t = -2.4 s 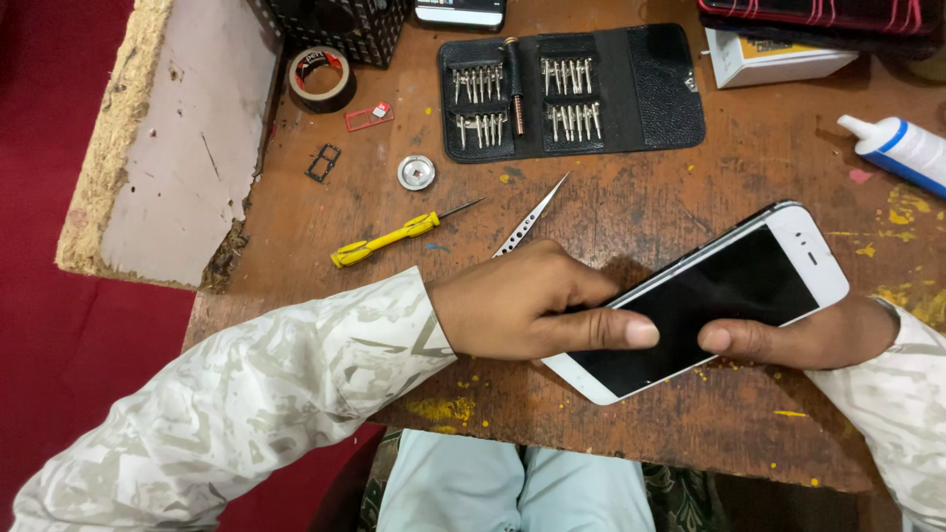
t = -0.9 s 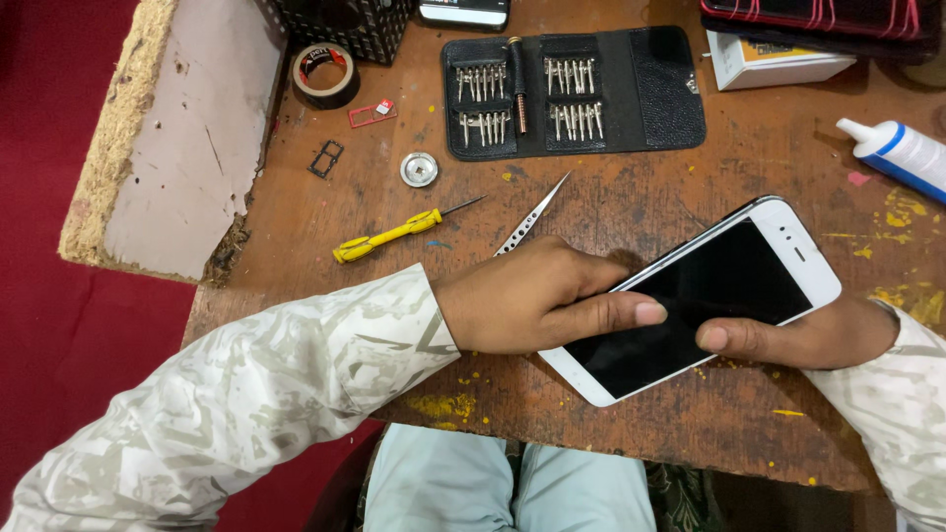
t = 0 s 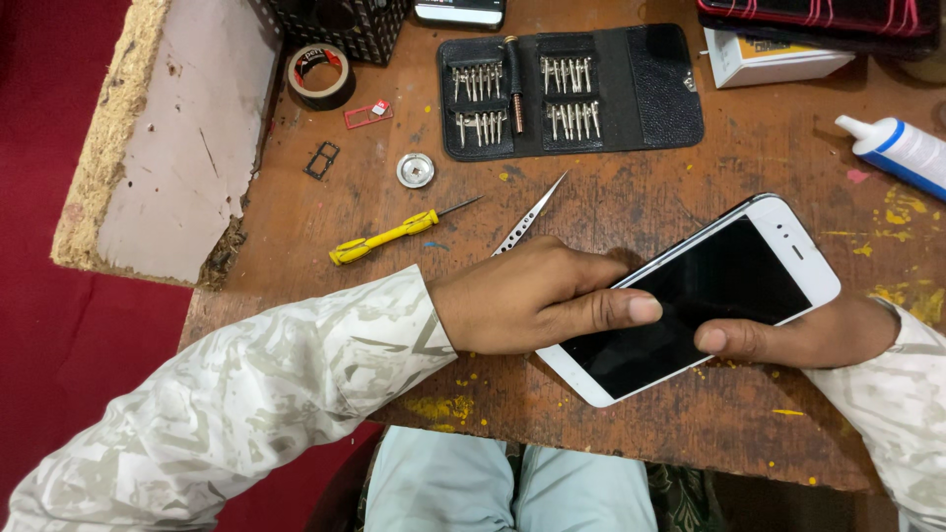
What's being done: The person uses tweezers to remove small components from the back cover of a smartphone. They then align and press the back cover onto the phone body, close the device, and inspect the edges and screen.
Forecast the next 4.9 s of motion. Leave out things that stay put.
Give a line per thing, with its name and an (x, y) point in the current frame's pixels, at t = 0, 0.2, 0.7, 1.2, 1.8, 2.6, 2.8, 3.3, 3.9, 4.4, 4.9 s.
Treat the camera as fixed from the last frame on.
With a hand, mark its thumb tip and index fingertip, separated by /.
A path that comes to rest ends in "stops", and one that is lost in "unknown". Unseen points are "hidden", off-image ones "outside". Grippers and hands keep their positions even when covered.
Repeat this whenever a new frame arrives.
white smartphone: (690, 300) (689, 300) (690, 301) (684, 305) (684, 304) (684, 306) (684, 306) (685, 306) (687, 306) (666, 335) (641, 335)
left hand: (643, 308)/(638, 318) (645, 310)/(644, 314) (645, 310)/(640, 317) (640, 318)/(609, 330) (642, 333)/(622, 328) (643, 319)/(629, 325) (642, 314)/(613, 332) (645, 319)/(623, 331) (645, 326)/(597, 340) (645, 346)/(575, 357) (649, 339)/(588, 347)
right hand: (713, 341)/(702, 264) (706, 342)/(696, 261) (712, 341)/(700, 262) (706, 349)/(696, 267) (706, 345)/(691, 271) (706, 347)/(693, 269) (706, 346)/(692, 269) (707, 347)/(693, 270) (713, 351)/(694, 266) (729, 369)/(692, 287) (704, 352)/(684, 317)

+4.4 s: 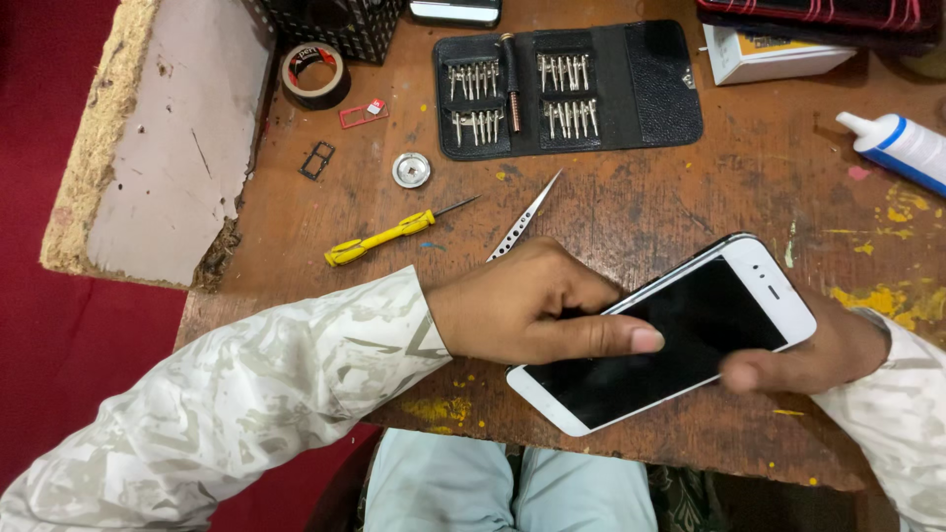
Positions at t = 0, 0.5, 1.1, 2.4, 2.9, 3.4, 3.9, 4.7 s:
white smartphone: (665, 334) (640, 335) (700, 280) (710, 225) (686, 241) (651, 317) (654, 315) (657, 303)
left hand: (642, 346)/(573, 357) (646, 339)/(586, 347) (630, 380)/(602, 369) (595, 309)/(612, 167) (599, 314)/(602, 176) (622, 430)/(632, 267) (635, 422)/(637, 272) (639, 404)/(633, 246)
right hand: (730, 368)/(692, 286) (705, 352)/(684, 316) (810, 257)/(755, 252) (925, 253)/(754, 181) (765, 295)/(686, 210) (673, 400)/(647, 254) (678, 395)/(652, 242) (691, 387)/(651, 230)

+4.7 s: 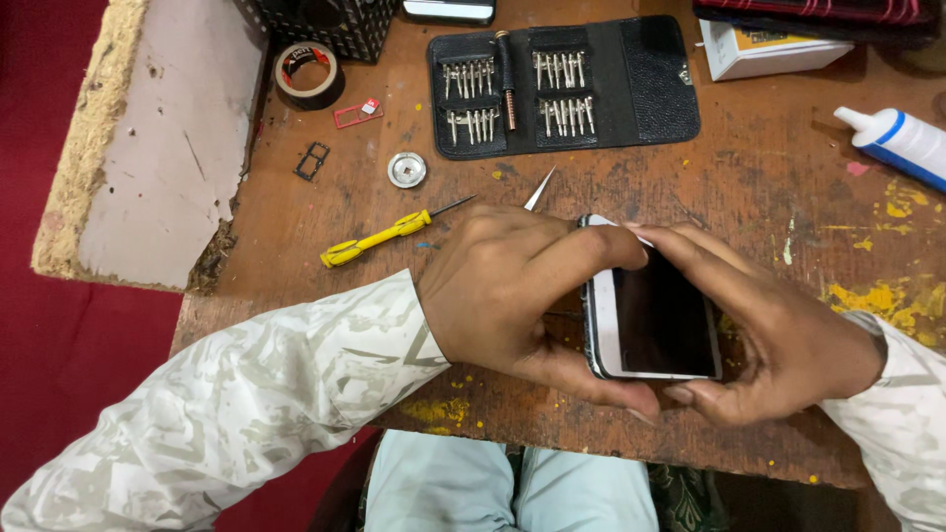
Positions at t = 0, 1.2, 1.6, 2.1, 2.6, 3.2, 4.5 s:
white smartphone: (655, 307) (684, 230) (772, 198) (745, 245) (706, 199) (712, 207) (727, 212)
left hand: (638, 412)/(631, 252) (630, 342)/(596, 191) (620, 297)/(628, 191) (648, 405)/(656, 224) (658, 375)/(627, 189) (658, 378)/(631, 193) (655, 383)/(621, 178)
right hand: (689, 390)/(648, 231) (716, 313)/(791, 134) (836, 280)/(860, 99) (775, 310)/(796, 108) (735, 261)/(644, 146) (733, 271)/(674, 129) (756, 269)/(684, 134)

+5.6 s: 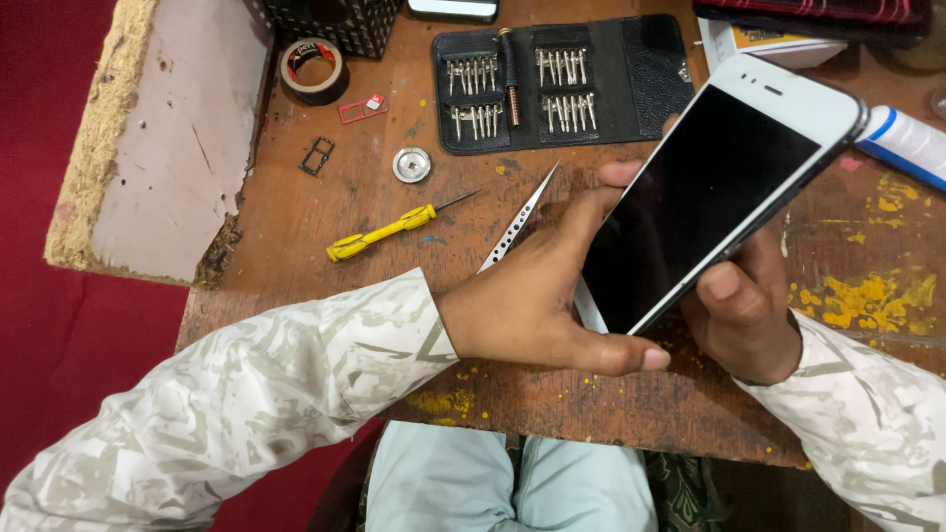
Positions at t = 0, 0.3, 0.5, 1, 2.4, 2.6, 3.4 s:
white smartphone: (708, 197) (698, 197) (702, 197) (698, 199) (722, 215) (726, 214) (698, 230)
left hand: (644, 368)/(630, 200) (639, 368)/(624, 203) (639, 365)/(631, 187) (640, 365)/(629, 186) (636, 371)/(644, 176) (634, 371)/(637, 174) (629, 236)/(595, 235)
right hand: (714, 272)/(672, 137) (717, 280)/(641, 168) (705, 288)/(667, 138) (701, 282)/(672, 134) (724, 287)/(680, 139) (734, 289)/(683, 145) (683, 286)/(658, 240)

